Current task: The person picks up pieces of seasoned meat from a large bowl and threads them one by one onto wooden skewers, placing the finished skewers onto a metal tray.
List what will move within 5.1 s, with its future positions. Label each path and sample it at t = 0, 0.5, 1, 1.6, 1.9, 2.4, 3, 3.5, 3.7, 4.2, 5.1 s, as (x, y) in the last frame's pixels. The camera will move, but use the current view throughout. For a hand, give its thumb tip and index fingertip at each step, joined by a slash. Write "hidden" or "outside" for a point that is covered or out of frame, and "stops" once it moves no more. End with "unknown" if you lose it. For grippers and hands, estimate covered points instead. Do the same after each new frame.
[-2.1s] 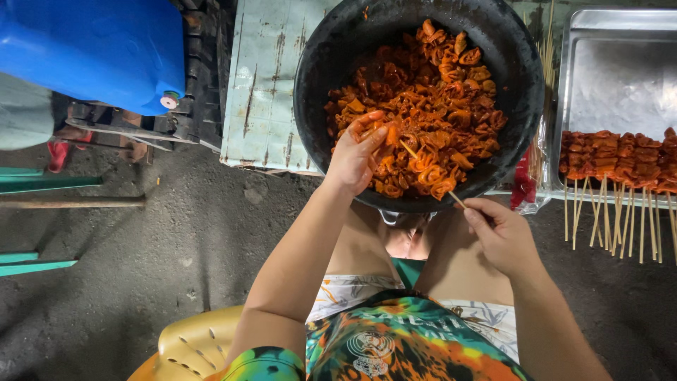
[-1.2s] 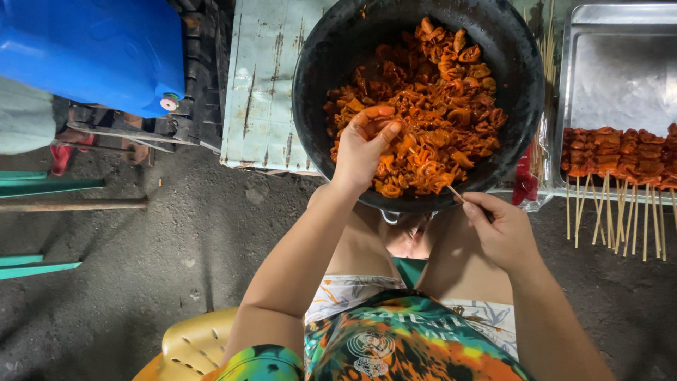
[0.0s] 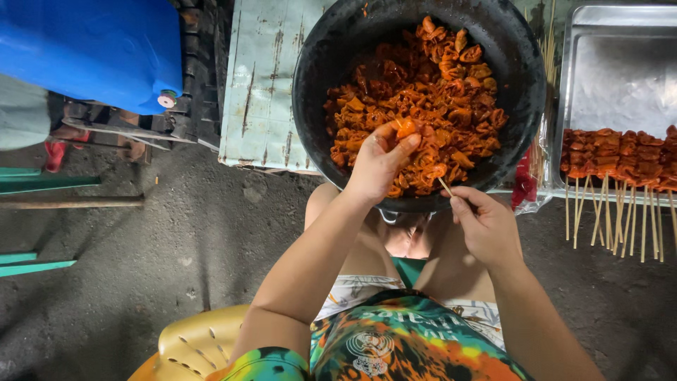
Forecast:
wooden skewer loaded with meat: (431, 166) (430, 164) (428, 162) (436, 161) (435, 161) (431, 157) (475, 169) (484, 167) (480, 168) (468, 173) (463, 179)
orange seasoned meat piece: (406, 129) (409, 129) (404, 129) (425, 120) (421, 122) (409, 114) (459, 127) (470, 125) (466, 126) (450, 136) (443, 144)
left hand: (410, 134)/(415, 123) (424, 149)/(425, 135) (423, 149)/(420, 133) (434, 153)/(434, 132) (435, 155)/(435, 135) (420, 158)/(419, 123) (401, 173)/(401, 169) (374, 147)/(373, 137) (373, 162)/(376, 157) (371, 148)/(375, 146) (367, 157)/(360, 152)
right hand: (452, 199)/(446, 191) (449, 200)/(441, 193) (446, 197)/(440, 188) (449, 194)/(440, 198) (447, 195)/(439, 199) (444, 191)/(434, 194) (492, 212)/(488, 209) (499, 209)/(493, 205) (496, 209)/(490, 205) (489, 213)/(485, 209) (486, 216)/(482, 210)

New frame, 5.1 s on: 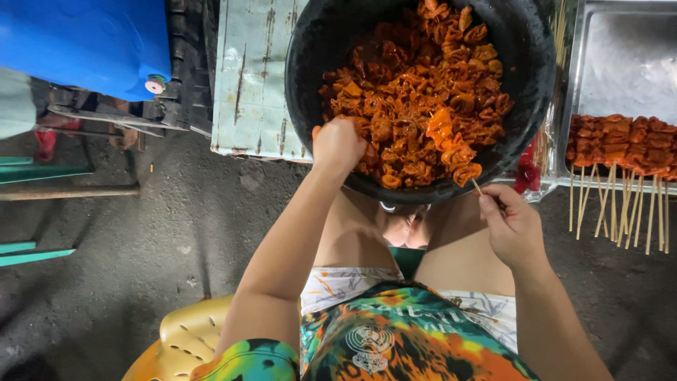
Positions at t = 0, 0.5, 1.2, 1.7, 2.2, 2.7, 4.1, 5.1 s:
wooden skewer loaded with meat: (460, 161) (458, 158) (438, 176) (434, 174) (431, 174) (434, 166) (477, 132) (660, 152)
orange seasoned meat piece: (440, 124) (438, 121) (415, 146) hidden hidden hidden hidden hidden
orange seasoned meat piece: hidden (378, 143) (387, 131) (395, 129) (402, 130) (409, 133) (457, 97) hidden
left hand: (361, 139)/(354, 134) (389, 156)/(389, 145) (379, 126)/(386, 119) (387, 133)/(396, 124) (397, 145)/(407, 125) (415, 145)/(417, 131) (387, 148)/(377, 121) (383, 146)/(376, 123)
right hand: (483, 199)/(480, 192) (479, 197)/(476, 192) (472, 210)/(471, 205) (466, 208)/(464, 201) (458, 206)/(453, 201) (457, 196)/(451, 193) (495, 176)/(497, 170) (644, 145)/(655, 151)

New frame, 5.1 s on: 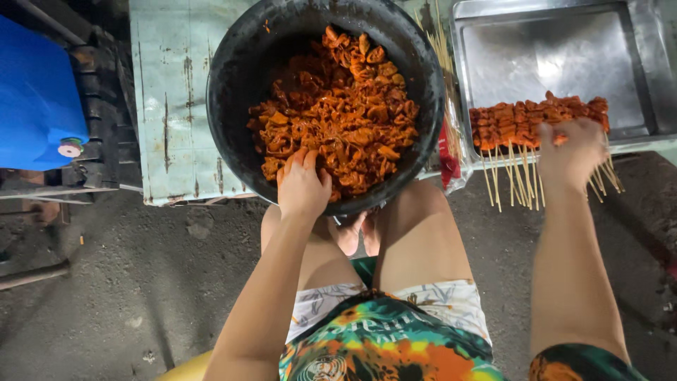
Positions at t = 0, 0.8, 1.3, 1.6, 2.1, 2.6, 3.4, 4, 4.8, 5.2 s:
bare wooden skewer: hidden hidden hidden (495, 170) (497, 148) (411, 152) (352, 172) (344, 186) (331, 158) (373, 125)
thin seasoned meat strip: hidden hidden hidden hidden (308, 91) (283, 135) (292, 152) (288, 150) (322, 156) (372, 127)
left hand: (324, 170)/(313, 150) (327, 169)/(318, 152) (322, 140)/(318, 127) (317, 72)/(325, 59) (309, 94)/(308, 89) (279, 117)/(288, 113) (286, 147)/(292, 139) (286, 147)/(286, 141) (325, 157)/(331, 145) (280, 92)/(277, 85)
right hand: (543, 129)/(552, 132) (448, 50)/(448, 49) unknown

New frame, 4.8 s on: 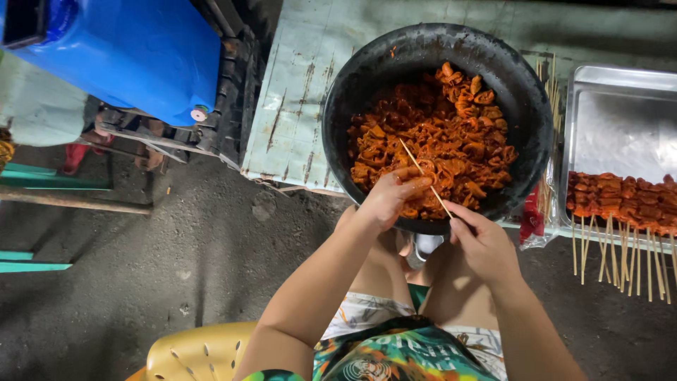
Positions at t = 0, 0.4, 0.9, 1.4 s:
bare wooden skewer: (427, 181) (475, 162) (488, 165) (479, 177)
thin seasoned meat strip: (421, 177) (474, 164) (487, 167) (480, 179)
left hand: (426, 178)/(431, 170) (387, 113)/(385, 106) (442, 147)/(442, 151) (428, 174)/(440, 153)
right hand: (455, 225)/(448, 205) (496, 212)/(491, 194) (509, 214)/(505, 196) (501, 228)/(495, 210)

